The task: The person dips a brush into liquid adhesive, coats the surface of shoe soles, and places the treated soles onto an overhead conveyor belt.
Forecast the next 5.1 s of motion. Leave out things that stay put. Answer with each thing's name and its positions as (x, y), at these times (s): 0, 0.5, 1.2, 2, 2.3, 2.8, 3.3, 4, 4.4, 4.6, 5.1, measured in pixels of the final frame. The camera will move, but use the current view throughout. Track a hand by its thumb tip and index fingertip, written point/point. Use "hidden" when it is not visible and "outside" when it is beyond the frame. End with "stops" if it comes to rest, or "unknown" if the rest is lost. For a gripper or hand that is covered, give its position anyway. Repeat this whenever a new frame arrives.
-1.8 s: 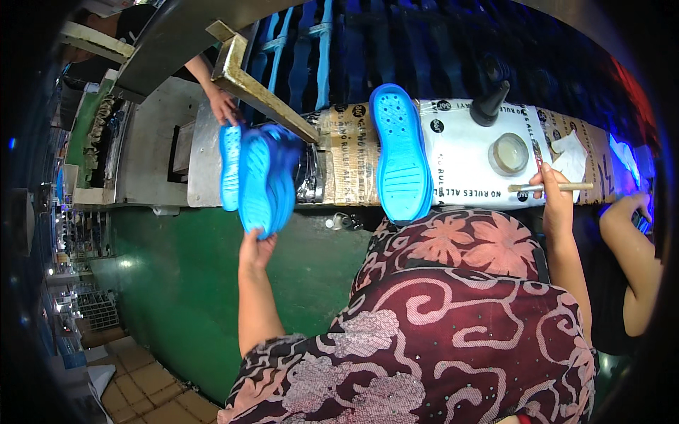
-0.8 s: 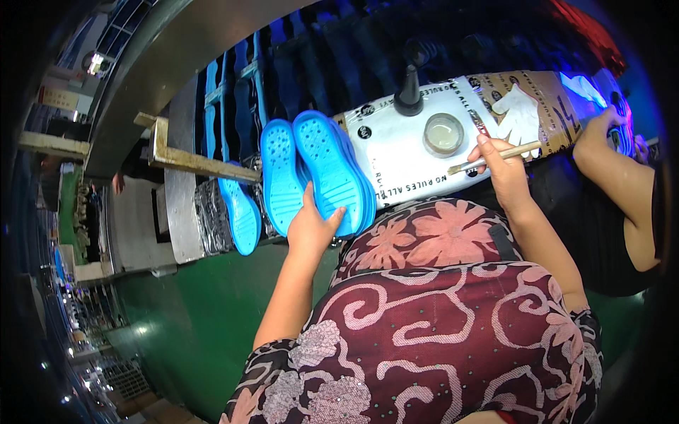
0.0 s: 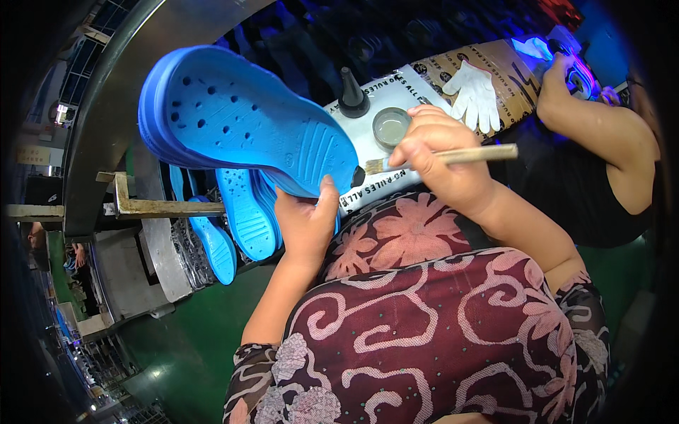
wooden-handled glue brush: (441, 158) (438, 160) (424, 170) (424, 182) (423, 166) (424, 166) (440, 155) (498, 149) (501, 146) (490, 147) (465, 123)
blue shoe sole: (255, 125) (250, 117) (245, 125) (224, 147) (222, 143) (239, 121) (252, 112) outside hidden hidden hidden
blue shoe sole: (246, 215) (246, 215) (246, 215) (246, 215) (246, 215) (246, 215) (246, 215) (246, 215) (246, 215) (246, 215) (245, 200)
left hand: (328, 178)/(306, 159) (337, 173)/(319, 155) (341, 176)/(325, 163) (341, 172)/(324, 156) (338, 171)/(321, 156) (339, 170)/(321, 156) (336, 170)/(315, 151) outside outside (305, 135)/(295, 113) (243, 230)/(233, 226)
right hand: (400, 149)/(404, 161) (395, 152)/(406, 161) (385, 164)/(396, 169) (384, 168)/(390, 176) (392, 151)/(392, 162) (388, 155)/(397, 165) (400, 145)/(409, 156) (479, 128)/(474, 143) (487, 129)/(482, 143) (481, 129)/(465, 147) (453, 108)/(445, 126)

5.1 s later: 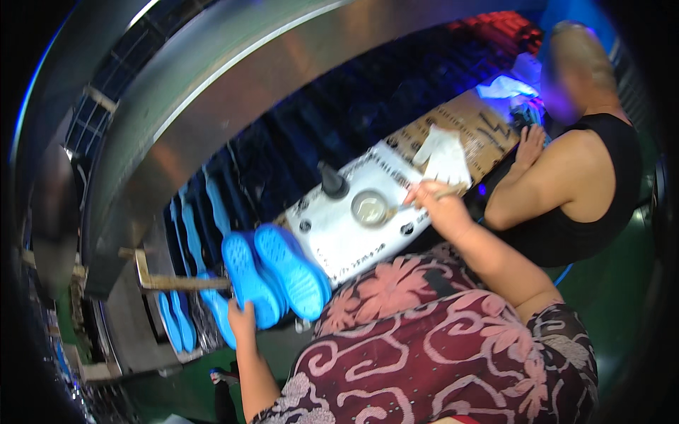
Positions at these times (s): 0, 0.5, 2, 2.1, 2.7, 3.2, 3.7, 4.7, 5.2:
wooden-handled glue brush: (426, 198) (379, 203) (378, 242) (379, 241) (377, 236) (383, 240) (383, 245) (385, 241) (424, 220)
blue shoe sole: (247, 278) (261, 287) (320, 218) (325, 217) (313, 218) (316, 215) (337, 212) (350, 207) (239, 201)
left hand: (248, 303)/(239, 300) (270, 314)/(277, 303) (328, 270)/(302, 252) (329, 270)/(302, 250) (328, 269)/(301, 248) (326, 266)/(300, 243) (327, 266)/(297, 240) (327, 266)/(300, 236) (296, 260)/(278, 239)
right hand: (414, 189)/(410, 204) (363, 204)/(373, 207) (341, 245)/(359, 250) (341, 245)/(358, 251) (345, 236)/(361, 241) (348, 244)/(366, 246) (347, 248)/(359, 249) (351, 239)/(366, 245) (394, 210)/(405, 219)

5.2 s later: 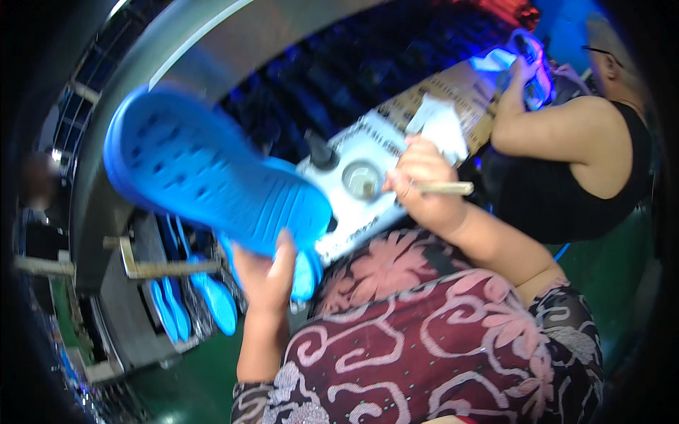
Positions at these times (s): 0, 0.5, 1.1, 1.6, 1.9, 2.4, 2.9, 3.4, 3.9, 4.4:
wooden-handled glue brush: (422, 188) (458, 175) (446, 178) (427, 182) (421, 179) (387, 215) (391, 216) (387, 219) (383, 221) (380, 222)
blue shoe sole: (217, 172) outside outside hidden hidden hidden hidden hidden hidden hidden
blue shoe sole: (303, 272) (303, 272) (303, 272) (271, 250) (261, 254) (214, 235) (218, 235) (216, 249) (213, 256) (219, 258)
left hand: (283, 236)/(263, 213) outside (281, 243)/(266, 223) (272, 271)/(257, 268) (275, 266)/(281, 256) (304, 244)/(275, 222) (306, 242)/(278, 222) (310, 244)/(293, 232) (305, 242)/(288, 231) (301, 239)/(267, 220)
right hand: (389, 177)/(401, 187) (444, 160)/(440, 175) (429, 166)/(427, 180) (410, 173)/(408, 189) (407, 164)/(405, 182) (354, 209)/(366, 220) (354, 214)/(371, 220) (352, 216)/(365, 221) stops

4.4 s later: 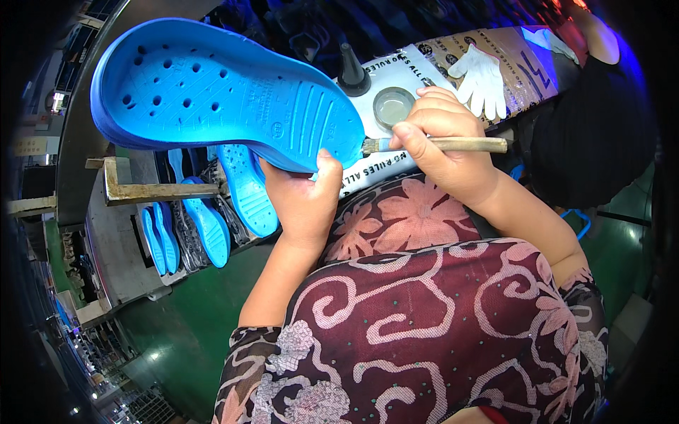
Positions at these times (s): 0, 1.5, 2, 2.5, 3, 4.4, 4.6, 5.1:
wooden-handled glue brush: (435, 144) (493, 131) (448, 97) (423, 96) (434, 87) (417, 131) (420, 138) (416, 141)
blue shoe sole: (247, 191) (247, 191) (247, 176) (254, 176) (257, 158) (253, 87) stops
left hand: (327, 152)/(287, 126) (290, 123)/(286, 113) (239, 206)/(238, 202) (253, 206)/(253, 214) (278, 199)/(277, 182) (324, 161)/(307, 140) (328, 160)/(306, 140) (332, 158)/(308, 137)
right hand: (398, 130)/(411, 141) (481, 114)/(475, 130) (431, 84)/(429, 98) (402, 91)/(409, 100) (411, 80)/(413, 92) (379, 124)/(394, 133) (380, 128)/(395, 138) (375, 135)/(393, 145)

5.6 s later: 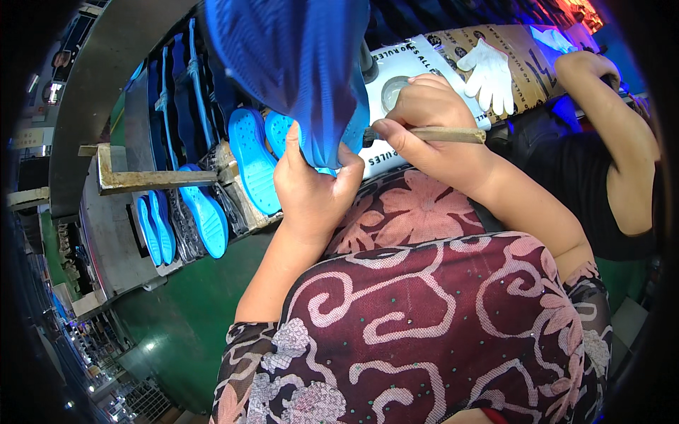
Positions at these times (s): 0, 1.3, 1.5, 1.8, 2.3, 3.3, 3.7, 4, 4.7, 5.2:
wooden-handled glue brush: (424, 134) (517, 121) (509, 121) (477, 113) (490, 124) (469, 134) (468, 134) (459, 139) (483, 132) (483, 140)
blue shoe sole: (280, 132) (280, 132) (280, 132) (280, 132) (285, 130) (287, 38) (283, 35) (264, 49) (251, 71) (250, 78)
right hand: (384, 126)/(403, 132) (506, 100)/(495, 117) (497, 101)/(485, 118) (463, 97)/(453, 115) (474, 102)/(462, 124) (427, 120)/(437, 133) (428, 119)/(439, 132) (419, 123)/(432, 135) (451, 107)/(457, 126) (451, 117)/(458, 129)

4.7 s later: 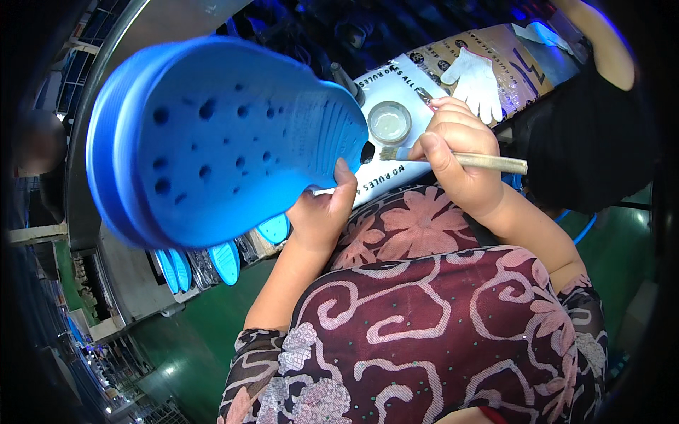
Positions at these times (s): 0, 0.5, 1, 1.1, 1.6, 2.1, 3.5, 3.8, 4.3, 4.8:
wooden-handled glue brush: (455, 159) (454, 167) (486, 150) (491, 149) (502, 143) (470, 138) (413, 169) (418, 165) (409, 177) (416, 179)
blue shoe sole: (233, 138) (232, 149) (216, 43) (293, 16) hidden hidden hidden hidden hidden hidden
blue shoe sole: (273, 230) (273, 230) (273, 230) (273, 230) (273, 230) (273, 230) (252, 112) (254, 112) (257, 117) (245, 122)
left hand: (344, 165)/(319, 142) (352, 155)/(333, 137) (323, 135)/(279, 102) (333, 146)/(302, 97) unknown
right hand: (420, 140)/(430, 156) (419, 151)/(430, 159) (459, 126)/(460, 146) (468, 126)/(468, 146) (485, 120)/(479, 138) (451, 120)/(442, 138) (373, 162)/(390, 170) (378, 158)/(395, 168) (375, 172)/(390, 173) (379, 173)/(391, 179)

